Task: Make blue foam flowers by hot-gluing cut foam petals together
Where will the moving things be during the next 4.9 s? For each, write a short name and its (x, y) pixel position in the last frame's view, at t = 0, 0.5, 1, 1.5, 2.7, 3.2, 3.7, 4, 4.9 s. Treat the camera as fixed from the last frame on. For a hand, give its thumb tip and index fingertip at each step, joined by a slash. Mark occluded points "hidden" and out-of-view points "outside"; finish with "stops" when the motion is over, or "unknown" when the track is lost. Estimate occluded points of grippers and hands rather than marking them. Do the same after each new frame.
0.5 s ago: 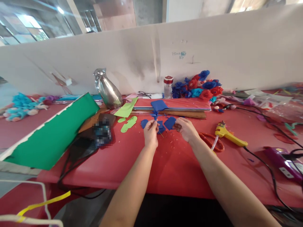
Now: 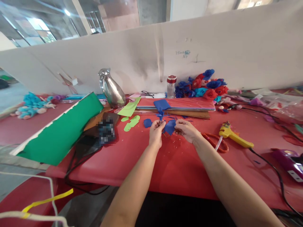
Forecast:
blue foam flower: (160, 115) (161, 115) (155, 114) (155, 115) (158, 116) (160, 118) (159, 117) (157, 116) (143, 115)
blue foam petal strip: (170, 127) (169, 129) (167, 126) (167, 124) (169, 123) (170, 123) (168, 124) (167, 128) (157, 125)
left hand: (167, 121)/(163, 122) (170, 124)/(163, 123) (165, 123)/(160, 122) (163, 121)/(159, 124) (167, 125)/(162, 123) (169, 125)/(165, 123) (169, 125)/(164, 123) (168, 124)/(163, 123) (155, 120)/(150, 120)
right hand: (173, 127)/(178, 126) (171, 128)/(173, 127) (167, 131)/(169, 131) (169, 126)/(172, 126) (172, 125)/(171, 125) (170, 129)/(168, 129) (170, 127)/(168, 125) (170, 125)/(167, 125) (162, 127)/(162, 126)

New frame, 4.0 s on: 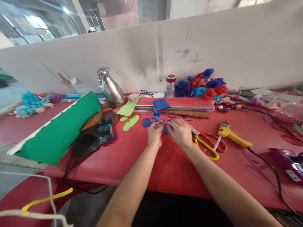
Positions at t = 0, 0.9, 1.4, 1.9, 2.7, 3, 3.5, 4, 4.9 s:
blue foam flower: (156, 115) (142, 114) (151, 113) (158, 115) (156, 115) (154, 115) (157, 116) (161, 117) (157, 116)
blue foam petal strip: (166, 128) (156, 125) (165, 122) (168, 125) (166, 125) (167, 126) (169, 127) (170, 127) (166, 124)
left hand: (167, 124)/(162, 122) (153, 120)/(149, 120) (161, 121)/(157, 119) (168, 123)/(164, 121) (166, 123)/(164, 122) (165, 123)/(162, 120) (167, 123)/(165, 122) (169, 125)/(167, 123) (167, 124)/(163, 122)
right hand: (169, 125)/(166, 124) (161, 126)/(161, 126) (169, 118)/(167, 120) (169, 122)/(167, 123) (167, 127)/(164, 123) (170, 123)/(166, 122) (171, 124)/(168, 121) (172, 122)/(170, 120) (166, 124)/(167, 125)

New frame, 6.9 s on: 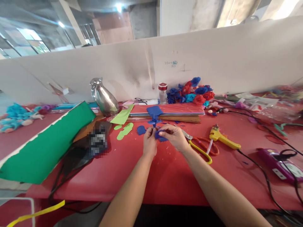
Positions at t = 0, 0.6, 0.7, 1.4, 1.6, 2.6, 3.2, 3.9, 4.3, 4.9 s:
blue foam flower: (154, 120) (163, 124) (163, 124) (161, 125) (161, 125) (161, 127) (161, 126) (161, 126) (163, 123) (160, 124)
left hand: (158, 127)/(157, 130) (166, 130)/(165, 134) (166, 131)/(165, 135) (163, 130)/(163, 129) (163, 131)/(163, 128) (161, 134)/(165, 133) (160, 133)/(165, 133) (160, 133)/(164, 135) (159, 130)/(159, 128) (162, 130)/(160, 128)
right hand: (158, 134)/(159, 132) (167, 126)/(169, 128) (167, 126)/(170, 129) (166, 129)/(165, 128) (165, 129)/(163, 128) (163, 131)/(161, 132) (162, 131)/(161, 131) (161, 131)/(161, 130) stops

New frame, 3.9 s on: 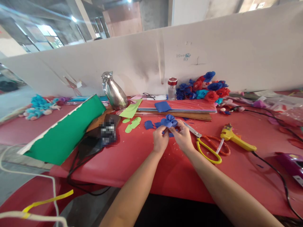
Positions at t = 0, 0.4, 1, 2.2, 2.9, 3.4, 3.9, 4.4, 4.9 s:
blue foam flower: (169, 122) (172, 119) (168, 119) (166, 121) (166, 122) (166, 122) (165, 121) (164, 120) (163, 119)
left hand: (167, 129)/(172, 131) (167, 125)/(167, 123) (170, 126)/(169, 123) (165, 124)/(165, 125) (165, 126)/(166, 126) (166, 124)/(166, 124) (167, 125)/(166, 123) (168, 125)/(164, 127) (167, 125)/(164, 126)
right hand: (169, 127)/(169, 125) (170, 124)/(170, 122) (170, 125)/(170, 123) (172, 123)/(171, 125) (171, 124)/(172, 126) (175, 121)/(174, 124) (170, 127)/(171, 126) (166, 126)/(166, 128) (166, 126)/(167, 128)

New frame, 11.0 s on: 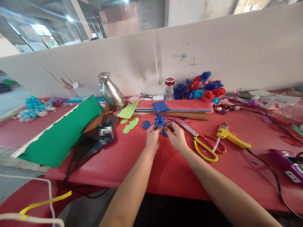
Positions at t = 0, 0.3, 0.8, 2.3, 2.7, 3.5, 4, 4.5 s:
blue foam flower: (160, 120) (159, 120) (160, 120) (173, 131) (173, 130) (170, 129) (171, 131) (166, 130)
left hand: (164, 126)/(162, 125) (164, 127)/(162, 125) (166, 125)/(163, 124) (174, 134)/(172, 132) (173, 133)/(171, 132) (170, 130)/(169, 127) (170, 134)/(168, 134) (165, 129)/(161, 131)
right hand: (165, 127)/(165, 129) (165, 128)/(164, 129) (166, 128)/(164, 128) (175, 123)/(172, 126) (175, 125)/(175, 125) (175, 124)/(176, 125) (176, 125)/(175, 127) (181, 119)/(176, 123)

